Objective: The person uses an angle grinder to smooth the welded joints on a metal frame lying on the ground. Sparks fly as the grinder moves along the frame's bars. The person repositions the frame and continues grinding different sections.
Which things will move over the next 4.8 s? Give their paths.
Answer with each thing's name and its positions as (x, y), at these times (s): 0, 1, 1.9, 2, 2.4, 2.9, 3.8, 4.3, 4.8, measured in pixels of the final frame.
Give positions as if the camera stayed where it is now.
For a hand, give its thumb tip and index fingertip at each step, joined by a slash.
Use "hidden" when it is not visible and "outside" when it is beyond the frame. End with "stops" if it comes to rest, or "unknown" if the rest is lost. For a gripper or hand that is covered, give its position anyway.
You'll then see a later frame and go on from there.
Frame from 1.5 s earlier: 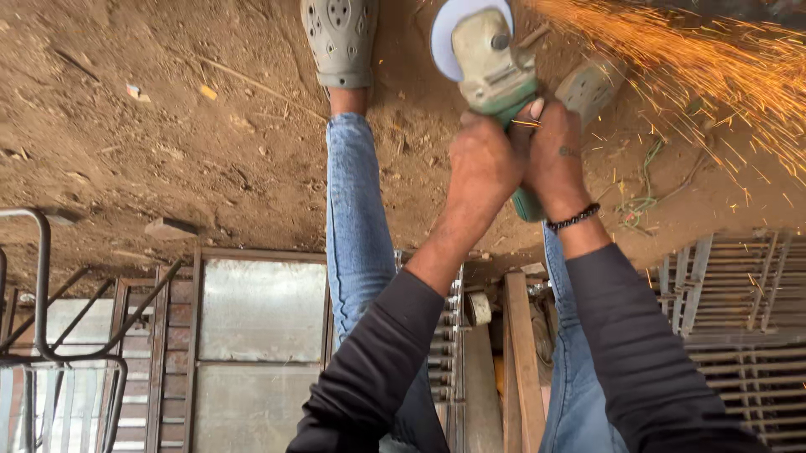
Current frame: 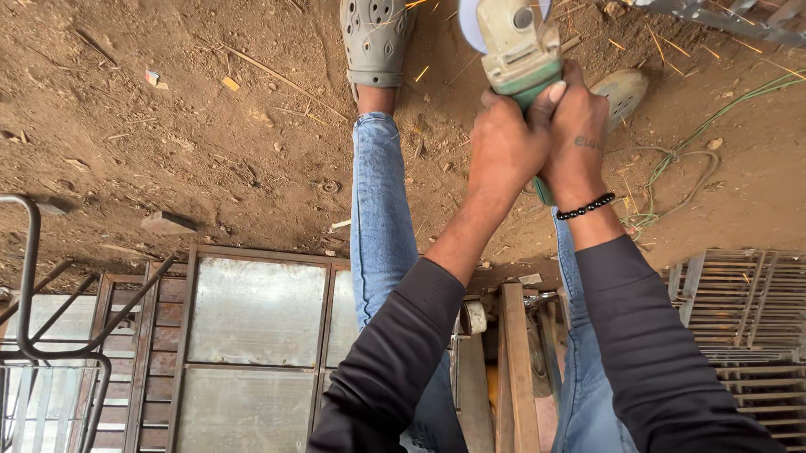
green and beige angle grinder: (524, 69) (520, 80) (514, 77) (510, 59) (504, 64) (502, 69) (495, 68) (489, 60) (487, 60)
left hand: (559, 92)/(503, 111) (560, 94)/(506, 115) (555, 76)/(493, 90) (549, 77)/(492, 93) (544, 75)/(491, 95) (539, 87)/(488, 111) (536, 79)/(484, 106) (531, 75)/(477, 102) (525, 71)/(474, 91)
right hand: (535, 85)/(552, 72) (531, 88)/(551, 72) (530, 67)/(547, 52) (528, 68)/(540, 57) (517, 72)/(535, 57) (518, 77)/(532, 74) (512, 66)/(515, 88) (506, 70)/(514, 80) (499, 65)/(514, 56)

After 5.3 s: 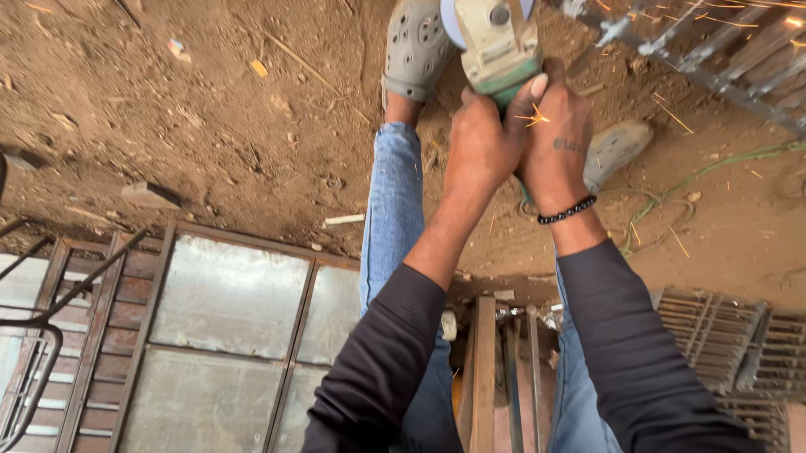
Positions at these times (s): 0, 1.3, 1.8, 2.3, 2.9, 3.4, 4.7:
green and beige angle grinder: (502, 73) (507, 56) (526, 103) (538, 77) (526, 57) (525, 39) (521, 42)
left hand: (539, 88)/(488, 97) (546, 73)/(489, 99) (558, 140)/(503, 167) (576, 94)/(502, 119) (559, 83)/(492, 91) (559, 75)/(493, 81) (558, 73)/(497, 100)
right hand: (514, 83)/(534, 71) (529, 64)/(528, 82) (541, 129)/(539, 142) (558, 75)/(548, 89) (538, 67)/(554, 58) (535, 57)/(544, 57) (542, 55)/(540, 70)

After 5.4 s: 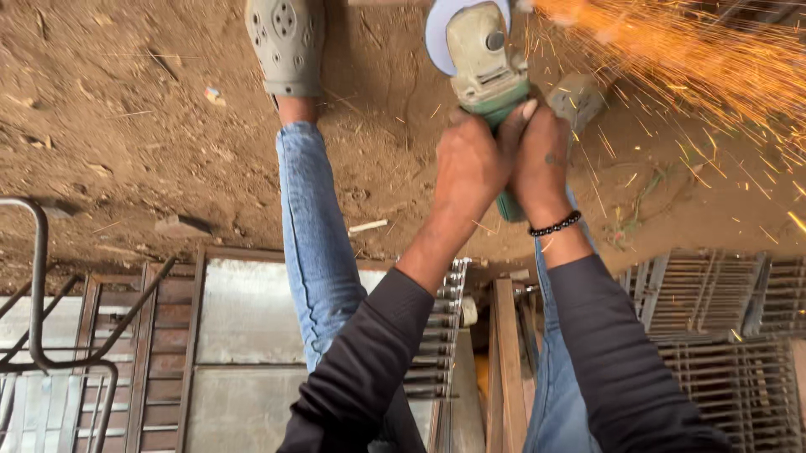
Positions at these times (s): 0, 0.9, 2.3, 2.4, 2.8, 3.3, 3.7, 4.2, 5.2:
green and beige angle grinder: (492, 93) (488, 73) (486, 63) (484, 75) (479, 59) (483, 55) (480, 73) (470, 53) (464, 50)
left hand: (532, 103)/(480, 121) (523, 96)/(476, 116) (523, 84)/(482, 106) (523, 82)/(475, 98) (519, 85)/(478, 106) (522, 85)/(471, 104) (525, 74)/(467, 96) (507, 72)/(454, 92) (503, 69)/(452, 86)
right hand: (514, 90)/(511, 96) (503, 86)/(513, 85) (508, 69)/(503, 69) (498, 68)/(508, 61) (493, 74)/(502, 68) (503, 70)/(503, 90) (495, 58)/(498, 64) (478, 59)/(491, 55) (483, 51)/(492, 72)

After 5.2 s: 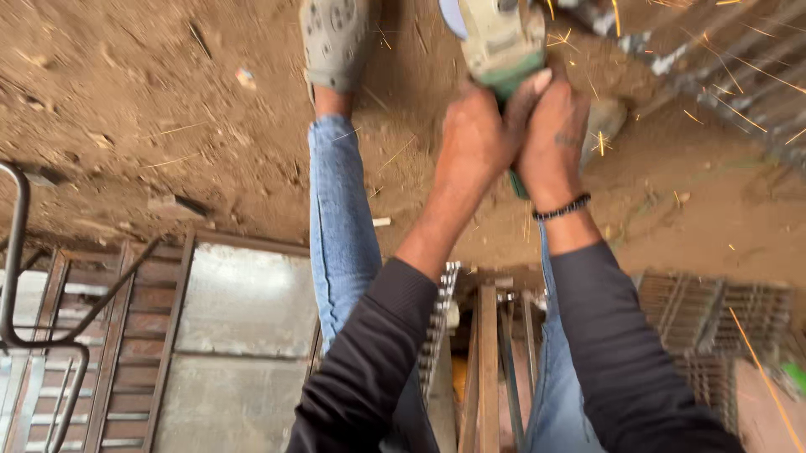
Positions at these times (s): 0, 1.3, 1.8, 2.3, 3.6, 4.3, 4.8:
green and beige angle grinder: (505, 63) (501, 49) (494, 48) (495, 49) (482, 50) (475, 34) (468, 29)
left hand: (543, 86)/(483, 97) (540, 67)/(481, 92) (531, 56)/(478, 85) (536, 56)/(484, 90) (524, 48)/(476, 83) (512, 48)/(460, 75) (508, 41)/(460, 75)
right hand: (525, 66)/(528, 89) (527, 49)/(523, 62) (516, 49)/(527, 60) (518, 42)/(520, 71) (503, 39)/(508, 76) (498, 41)/(507, 35) (490, 36)/(501, 45)

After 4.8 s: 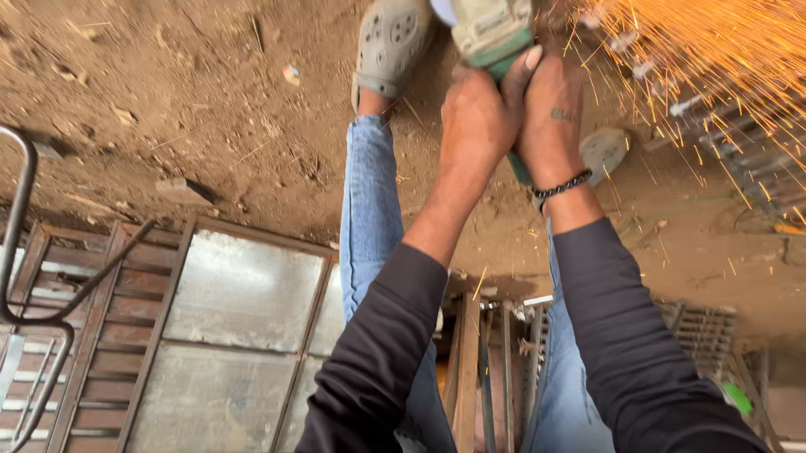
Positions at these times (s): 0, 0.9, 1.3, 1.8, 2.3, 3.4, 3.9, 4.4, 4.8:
green and beige angle grinder: (496, 43) (495, 47) (492, 49) (495, 49) (555, 57) outside outside outside outside
left hand: (534, 58)/(482, 85) (537, 63)/(491, 88) (531, 61)/(486, 90) (538, 60)/(485, 82) (601, 84)/(537, 76) outside outside outside outside
right hand: (517, 52)/(524, 62) (521, 52)/(526, 77) (509, 54)/(518, 87) (516, 51)/(521, 73) (567, 86)/(589, 72) outside outside outside outside

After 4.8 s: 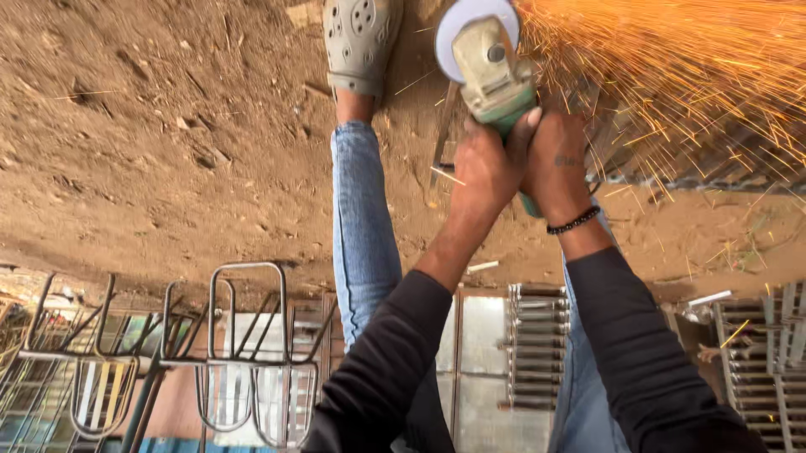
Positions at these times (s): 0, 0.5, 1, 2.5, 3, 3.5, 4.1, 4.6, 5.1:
green and beige angle grinder: (500, 101) (492, 102) (493, 101) (524, 100) (518, 95) (547, 89) (539, 96) (529, 87) (519, 84)
left hand: (536, 125)/(496, 138) (532, 122)/(510, 117) (532, 114)/(508, 111) (557, 112)/(523, 126) (558, 114)/(521, 136) (580, 114)/(535, 130) (576, 115)/(522, 133) (565, 109)/(514, 131) (560, 107)/(517, 131)
right hand: (514, 119)/(525, 132) (513, 115)/(528, 137) (512, 109)/(516, 128) (533, 109)/(555, 89) (530, 103)/(541, 115) (551, 102)/(566, 111) (541, 103)/(555, 90) (538, 97)/(544, 114) (548, 93)/(549, 121)

